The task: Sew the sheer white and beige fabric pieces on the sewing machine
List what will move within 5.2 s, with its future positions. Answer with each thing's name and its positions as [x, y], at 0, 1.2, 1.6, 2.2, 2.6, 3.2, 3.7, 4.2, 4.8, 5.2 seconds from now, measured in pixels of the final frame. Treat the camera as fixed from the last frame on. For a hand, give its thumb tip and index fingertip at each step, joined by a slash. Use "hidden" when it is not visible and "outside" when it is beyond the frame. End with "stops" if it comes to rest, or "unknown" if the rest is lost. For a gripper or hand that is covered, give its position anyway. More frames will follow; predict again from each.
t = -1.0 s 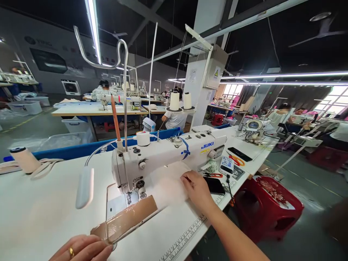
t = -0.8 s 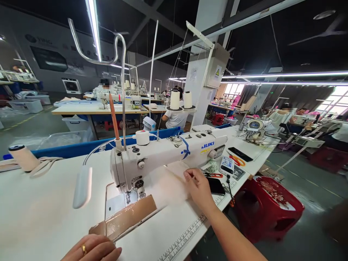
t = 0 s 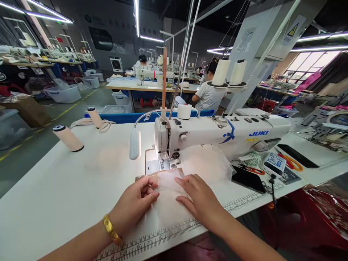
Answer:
sheer pale fabric piece: [170, 197] [154, 215] [154, 222] [154, 215] [157, 215] [166, 205] [160, 204] stops
left hand: [161, 193]/[156, 190] [147, 189]/[145, 199] [162, 199]/[167, 195] [161, 192]/[151, 199] [161, 183]/[151, 195] [167, 186]/[154, 194] [163, 179]/[156, 189] [163, 180]/[156, 182] [163, 182]/[156, 184] [165, 180]/[160, 182]
right hand: [179, 193]/[175, 187] [190, 187]/[184, 186] [170, 215]/[169, 180] [169, 202]/[160, 197] [162, 197]/[167, 201] [169, 189]/[172, 181] [161, 178]/[163, 179] [163, 178]/[165, 182] stops

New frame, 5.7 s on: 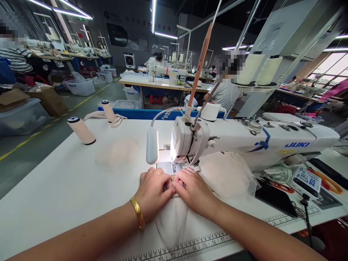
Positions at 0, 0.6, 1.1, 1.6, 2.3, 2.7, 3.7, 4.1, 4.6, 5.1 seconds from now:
sheer pale fabric piece: [173, 216] [173, 207] [175, 198] [176, 195] [177, 174] [177, 189] [176, 174] [176, 183] [177, 179] [176, 179]
left hand: [173, 187]/[166, 191] [174, 182]/[172, 191] [173, 184]/[176, 182] [167, 203]/[170, 199] [175, 181]/[172, 187] [175, 193]/[174, 204] [174, 173]/[171, 183] [172, 189]/[178, 196] [170, 181]/[176, 187] [169, 179]/[175, 184]
right hand: [178, 182]/[182, 189] [183, 181]/[177, 184] [186, 176]/[177, 175] [180, 204]/[180, 194] [188, 171]/[186, 182] [181, 194]/[185, 201] [184, 173]/[179, 178] [179, 195]/[179, 195] [181, 186]/[179, 188] [181, 183]/[180, 187]

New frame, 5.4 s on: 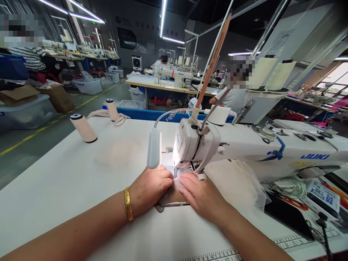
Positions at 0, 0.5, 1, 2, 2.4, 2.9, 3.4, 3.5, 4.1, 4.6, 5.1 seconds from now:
sheer pale fabric piece: [177, 181] [175, 176] [177, 189] [178, 187] [178, 189] [177, 183] [176, 175] [176, 174] [169, 177] [161, 196] [175, 193]
left hand: [170, 179]/[175, 186] [173, 181]/[171, 176] [171, 194]/[166, 198] [169, 186]/[173, 194] [170, 193]/[177, 202] [167, 190]/[175, 198] [170, 178]/[172, 186] [170, 177]/[173, 183] [164, 191]/[162, 196] [155, 176]/[155, 180] [167, 184]/[174, 187]
right hand: [184, 186]/[179, 185] [184, 185]/[178, 179] [188, 194]/[179, 197] [192, 192]/[177, 189] [190, 198]/[182, 203] [189, 192]/[178, 193] [192, 186]/[180, 180] [192, 184]/[179, 178] [181, 197]/[167, 188] [179, 223]/[167, 226] [180, 190]/[180, 195]

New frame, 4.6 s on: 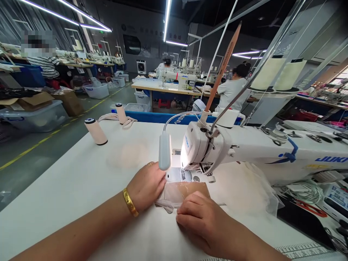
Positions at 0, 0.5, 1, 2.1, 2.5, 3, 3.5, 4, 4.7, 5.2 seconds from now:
sheer pale fabric piece: [171, 197] [184, 194] [186, 203] [208, 251] [190, 224] [189, 215] [190, 209] [189, 207] [191, 185] [188, 190]
left hand: [163, 177]/[163, 181] [176, 185]/[183, 188] [178, 185]/[186, 186] [204, 225]/[200, 233] [183, 192]/[182, 201] [184, 188]/[184, 197] [183, 189]/[186, 190] [180, 188]/[185, 194] [181, 183]/[181, 193] [177, 191]/[187, 199]
right hand: [189, 224]/[177, 226] [190, 191]/[189, 197] [191, 191]/[190, 198] [203, 222]/[209, 229] [188, 187]/[193, 190] [193, 190]/[186, 193] [195, 183]/[186, 182] [186, 212]/[187, 201] [196, 187]/[198, 198] [190, 209]/[197, 208]

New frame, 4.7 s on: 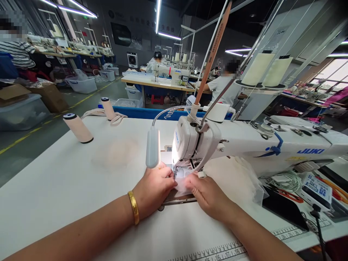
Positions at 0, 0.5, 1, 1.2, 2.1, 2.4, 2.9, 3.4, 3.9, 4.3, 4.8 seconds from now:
sheer pale fabric piece: [182, 182] [179, 188] [180, 183] [180, 183] [179, 177] [178, 172] [177, 179] [176, 177] [176, 173] stops
left hand: [172, 180]/[172, 190] [168, 188]/[178, 196] [171, 183]/[176, 188] [171, 184]/[175, 187] [169, 175]/[171, 175] [170, 183]/[164, 185] [173, 191]/[174, 197] [171, 190]/[175, 199] [171, 184]/[175, 187] [169, 181]/[173, 186] [167, 175]/[172, 179]
right hand: [187, 184]/[189, 194] [180, 206]/[188, 204] [181, 196]/[188, 199] [182, 194]/[186, 197] [183, 188]/[180, 184] [182, 191]/[175, 182] [188, 193]/[182, 197] [190, 187]/[183, 192] [188, 180]/[178, 176] [187, 177]/[177, 173] [186, 177]/[179, 172]

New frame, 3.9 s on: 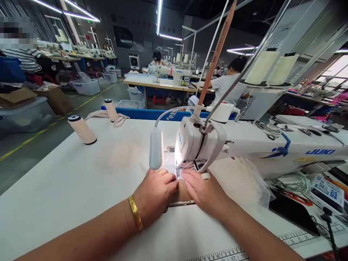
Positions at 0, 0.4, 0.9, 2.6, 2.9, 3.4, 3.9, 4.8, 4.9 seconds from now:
sheer pale fabric piece: [178, 174] [178, 173] [179, 172] [103, 163] [113, 159] [109, 161] [118, 155] stops
left hand: [174, 185]/[178, 189] [172, 182]/[176, 187] [170, 176]/[175, 180] unknown
right hand: [191, 181]/[181, 177] [190, 178]/[180, 174] [189, 178]/[182, 173] [127, 140]/[132, 144] [133, 143]/[136, 141] [131, 147]/[136, 140] [134, 156]/[136, 143] [157, 205]/[158, 201] [190, 213]/[188, 210]

